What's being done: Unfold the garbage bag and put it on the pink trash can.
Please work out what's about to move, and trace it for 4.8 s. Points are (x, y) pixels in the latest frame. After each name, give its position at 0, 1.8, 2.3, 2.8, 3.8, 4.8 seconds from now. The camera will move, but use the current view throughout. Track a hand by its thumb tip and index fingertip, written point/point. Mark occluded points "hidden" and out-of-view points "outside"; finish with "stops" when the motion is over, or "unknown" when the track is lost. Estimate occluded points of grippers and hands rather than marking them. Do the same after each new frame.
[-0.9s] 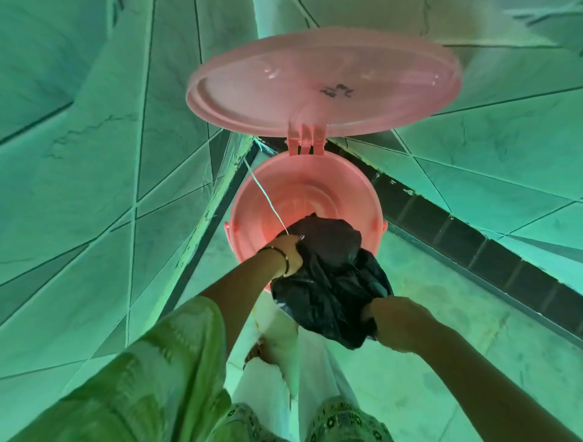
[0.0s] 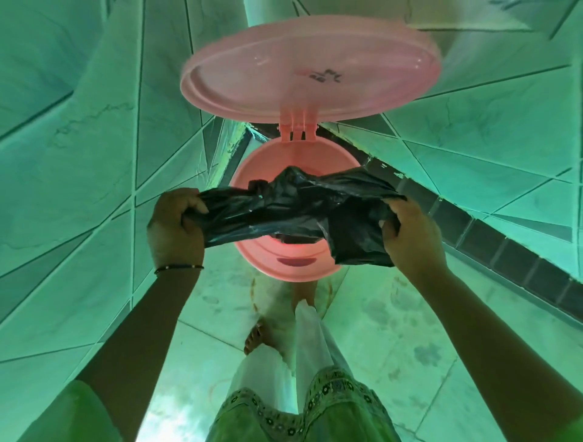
black garbage bag: (299, 214) (290, 233) (293, 231) (299, 189) (299, 249) (300, 204)
left hand: (182, 218)/(202, 208) (219, 272)/(217, 242) unknown
right hand: (386, 220)/(381, 200) (376, 264)/(360, 238) (393, 229)/(384, 228) (396, 185)/(387, 179) (383, 260)/(378, 263) (381, 175)/(366, 151)

